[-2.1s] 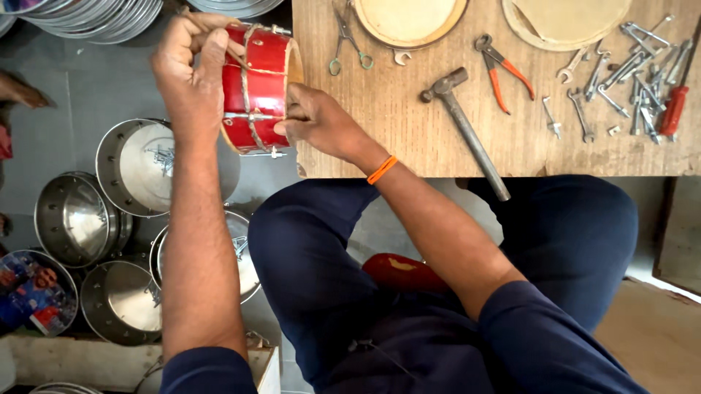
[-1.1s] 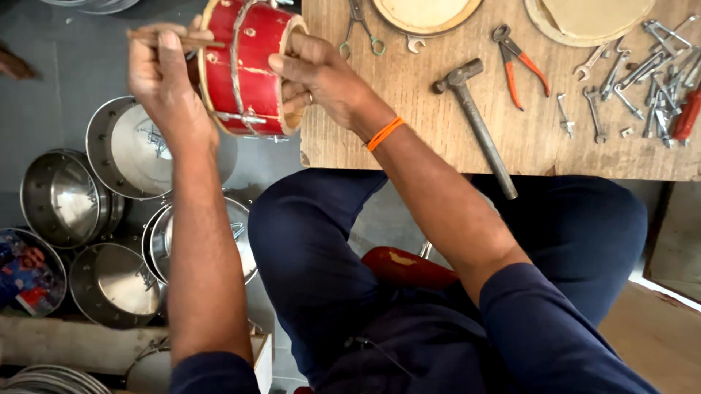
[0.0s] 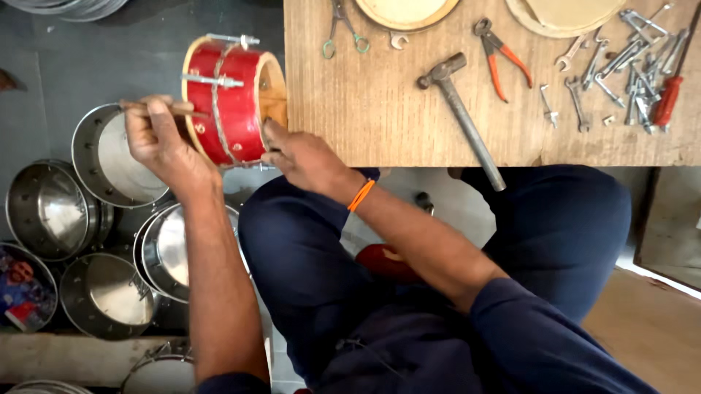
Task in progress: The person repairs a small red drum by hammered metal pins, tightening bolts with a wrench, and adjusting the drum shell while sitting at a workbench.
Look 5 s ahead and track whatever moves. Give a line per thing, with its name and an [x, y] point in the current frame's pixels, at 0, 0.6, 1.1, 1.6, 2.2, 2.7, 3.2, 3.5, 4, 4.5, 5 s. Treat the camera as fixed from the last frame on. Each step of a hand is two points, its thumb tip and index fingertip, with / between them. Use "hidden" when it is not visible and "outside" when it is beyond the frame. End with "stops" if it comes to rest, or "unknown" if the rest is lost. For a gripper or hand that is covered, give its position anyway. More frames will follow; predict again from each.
small red drum shell: [233, 103] [240, 95] [246, 80] [247, 81] [245, 90] [252, 130] [263, 129] [263, 127] [259, 129] [339, 183] [360, 178]
thin metal punch: [164, 109] [164, 93] [196, 69] [215, 87] [222, 101] [222, 138] [241, 144] [247, 150] [232, 149] [295, 174] [323, 173]
left hand: [153, 101]/[165, 109] [157, 85]/[166, 90] [193, 63]/[200, 53] [223, 85]/[230, 76] [230, 91]/[237, 89] [220, 130]/[227, 135] [250, 146]/[252, 138] [262, 154]/[262, 145] [250, 147]/[246, 142] [295, 170]/[297, 170] [331, 171]/[328, 169]
right hand: [264, 153]/[261, 125] [256, 156]/[256, 132] [262, 114]/[257, 80] [267, 76]/[262, 81] [259, 77]/[258, 83] [264, 120]/[254, 115] [277, 121]/[273, 120] [280, 120]/[275, 121] [276, 115]/[271, 121] [330, 133]/[326, 144] [333, 121]/[350, 133]

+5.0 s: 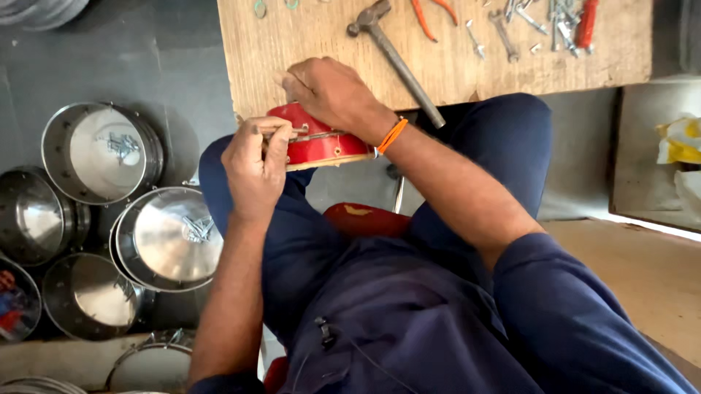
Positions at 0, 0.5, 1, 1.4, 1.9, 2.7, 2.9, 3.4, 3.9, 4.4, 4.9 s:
small red drum shell: [320, 137] [328, 129] [354, 137] [348, 147] [378, 136] [369, 138] [370, 139] [374, 140] [377, 133] [376, 136] [379, 139]
thin metal punch: [278, 130] [292, 117] [320, 128] [319, 132] [345, 123] [315, 138] [345, 122] [354, 117] [355, 111] [358, 101] [367, 112]
metal hammer: [399, 65] [399, 65] [399, 65] [399, 65] [381, 25] [420, 39] stops
left hand: [285, 127]/[282, 126] [297, 111]/[295, 112] [333, 128]/[328, 132] [328, 129]/[322, 132] [348, 114]/[345, 124] [323, 131]/[324, 129] [361, 118]/[355, 117] [372, 129]/[359, 117] [372, 116]/[364, 114] [370, 108]/[362, 114] [382, 116]/[372, 112]
right hand: [282, 78]/[303, 91] [289, 60]/[308, 76] [320, 72]/[339, 86] [372, 37]/[381, 32] [388, 36]/outside [404, 199]/[400, 94] [393, 185]/[389, 94] [393, 182]/[386, 94] [404, 171]/[387, 90] [405, 173]/[386, 95] [399, 189]/[388, 93]

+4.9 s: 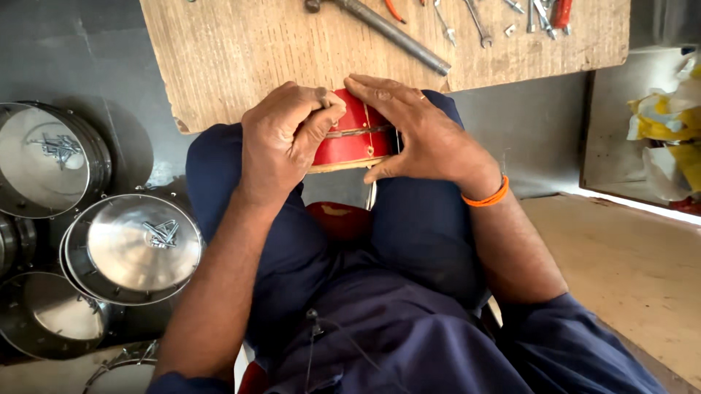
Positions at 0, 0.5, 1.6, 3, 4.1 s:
small red drum shell: [342, 132] [336, 135] [322, 148] [330, 145] [330, 146]
thin metal punch: [326, 104] [330, 106] [336, 104] [323, 103] [340, 110]
metal hammer: [383, 28] [365, 17] [440, 98] [456, 109] [464, 120]
left hand: [343, 108]/[333, 104] [344, 116]/[333, 112] [342, 124]/[328, 113] [331, 119]/[326, 122] [345, 123]/[331, 117]
right hand: [366, 185]/[349, 82] [366, 56]/[375, 19] [468, 137]/[495, 120] [463, 146]/[472, 145] [476, 150]/[509, 143]

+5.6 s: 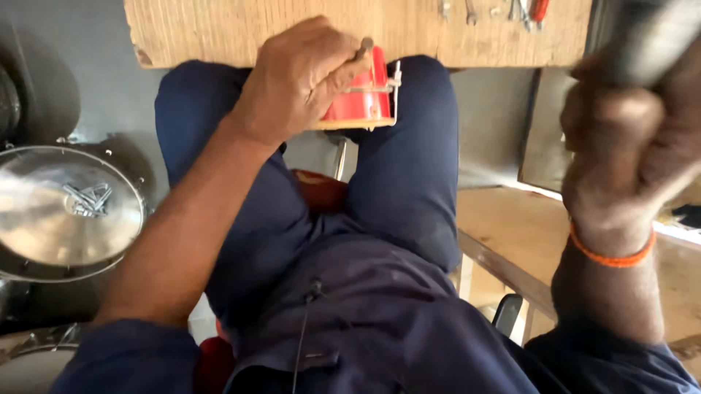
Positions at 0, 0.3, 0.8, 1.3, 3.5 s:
small red drum shell: [344, 90] [344, 97] [340, 79] [342, 81] [327, 72]
thin metal punch: [361, 53] [361, 62] [323, 34] [344, 44] hidden
metal hammer: [641, 49] [487, 64] [517, 58] [509, 63] [489, 109]
left hand: [368, 62]/[348, 56] [367, 65]/[354, 54] [330, 33]/[319, 36] [351, 53]/[339, 52] unknown
right hand: [618, 92]/[591, 73] [501, 98]/[517, 87] [526, 84]/[517, 102] [518, 87]/[511, 99] [482, 121]/[476, 130]

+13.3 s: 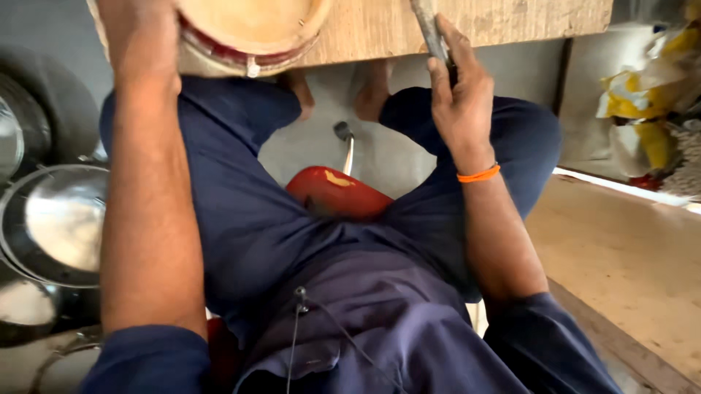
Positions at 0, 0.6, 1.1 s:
small red drum shell: [250, 24] outside [204, 1]
metal hammer: [432, 33] [413, 45] [397, 53]
right hand: [433, 62]/[444, 23] [416, 73]/[423, 36] [406, 81]/[414, 46]

